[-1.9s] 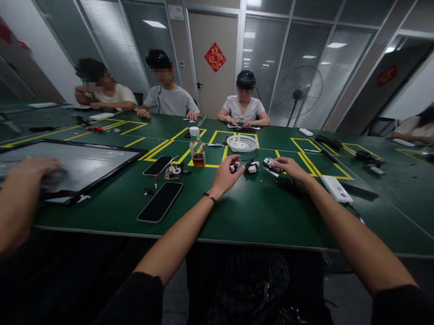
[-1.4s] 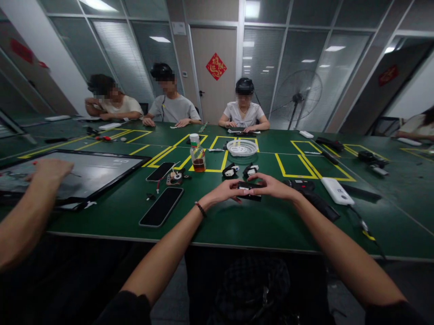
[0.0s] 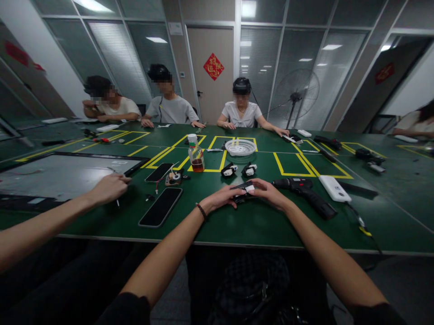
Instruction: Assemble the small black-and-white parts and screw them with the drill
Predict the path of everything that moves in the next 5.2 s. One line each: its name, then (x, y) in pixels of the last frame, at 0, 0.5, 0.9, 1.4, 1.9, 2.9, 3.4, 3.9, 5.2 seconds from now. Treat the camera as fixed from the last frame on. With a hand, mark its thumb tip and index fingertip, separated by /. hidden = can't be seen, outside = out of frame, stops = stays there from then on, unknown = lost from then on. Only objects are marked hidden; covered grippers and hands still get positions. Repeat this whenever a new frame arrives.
small black-and-white part: (243, 190) (240, 185) (235, 177) (231, 175) (232, 176) stops
black cordless drill: (305, 190) (305, 190) (301, 190) (309, 182) (302, 190) (290, 218) stops
left hand: (245, 192)/(248, 191) (241, 186)/(243, 186) (234, 179)/(237, 180) (232, 177)/(235, 177) (231, 177)/(234, 176) (237, 182)/(233, 175) (237, 182)/(233, 175) (240, 185)/(231, 172) (241, 185)/(231, 175)
right hand: (253, 193)/(249, 183) (276, 183)/(276, 175) (305, 199)/(312, 198) (309, 195)/(307, 188) (302, 197)/(296, 190) (286, 219)/(278, 224) (286, 219)/(278, 224) (285, 216)/(278, 221) (286, 216)/(281, 225)

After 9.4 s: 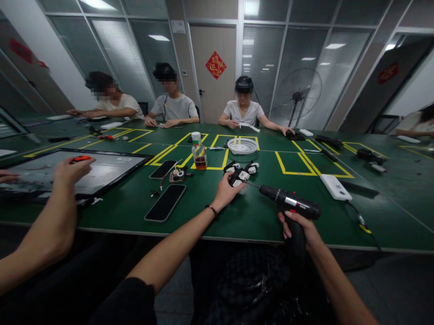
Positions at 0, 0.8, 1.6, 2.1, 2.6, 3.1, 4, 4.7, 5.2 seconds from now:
small black-and-white part: (239, 178) (236, 176) (239, 183) (236, 177) (239, 178) (239, 175) (234, 171) (238, 168) (239, 171)
black cordless drill: (294, 211) (296, 209) (295, 205) (303, 192) stops
left hand: (245, 184)/(236, 174) (242, 185)/(234, 171) (240, 190)/(239, 175) (235, 180)/(234, 173) (236, 176)/(238, 173) (243, 177)/(244, 175) (235, 171)/(235, 169) (239, 171)/(237, 169) (243, 175)/(240, 171)
right hand: (288, 213)/(283, 222) (291, 209)/(284, 214) (291, 202)/(282, 205) (299, 187)/(299, 195) (282, 178)/(285, 173) (246, 173)/(243, 165) (246, 184)/(241, 184) (249, 168)/(247, 167) (247, 171)/(247, 171)

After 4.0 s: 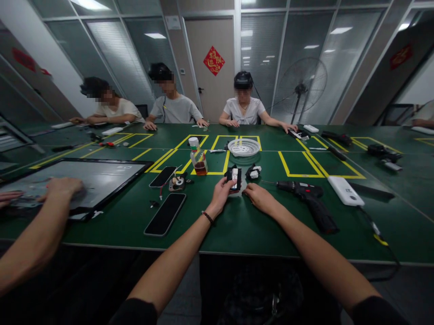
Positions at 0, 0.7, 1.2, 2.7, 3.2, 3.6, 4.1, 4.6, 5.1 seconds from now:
small black-and-white part: (234, 180) (238, 176) (239, 180) (239, 182) (241, 183) (241, 184) (241, 185) (240, 185) (231, 183)
left hand: (235, 181)/(235, 177) (240, 180)/(237, 176) (243, 185)/(240, 179) (244, 190)/(237, 180) (245, 191)/(238, 181) (246, 191)/(239, 182) (246, 191)/(239, 181) (243, 188)/(240, 183) (231, 181)/(233, 181)
right hand: (247, 193)/(242, 193) (250, 178)/(248, 176) (248, 181)/(248, 180) (249, 186)/(248, 183) (250, 187)/(250, 184) (250, 188)/(251, 186) (250, 189)/(251, 187) (249, 190)/(249, 189) (251, 211)/(248, 203)

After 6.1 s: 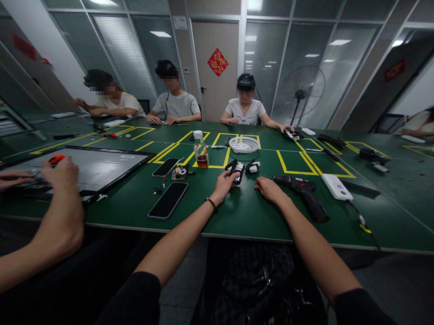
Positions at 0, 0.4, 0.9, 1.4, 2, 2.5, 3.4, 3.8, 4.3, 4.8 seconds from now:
left hand: (238, 173)/(236, 172) (243, 176)/(239, 173) (245, 177)/(241, 175) (246, 178)/(241, 175) (237, 171)/(235, 170) (235, 170)/(235, 171) (243, 179)/(237, 172) stops
right hand: (257, 186)/(257, 188) (251, 175)/(249, 177) (250, 176)/(249, 176) (249, 176)/(252, 175) (248, 179)/(248, 178) (242, 186)/(240, 188) (251, 176)/(250, 174) (252, 176)/(250, 173) (250, 177)/(248, 174) (249, 178)/(246, 179)

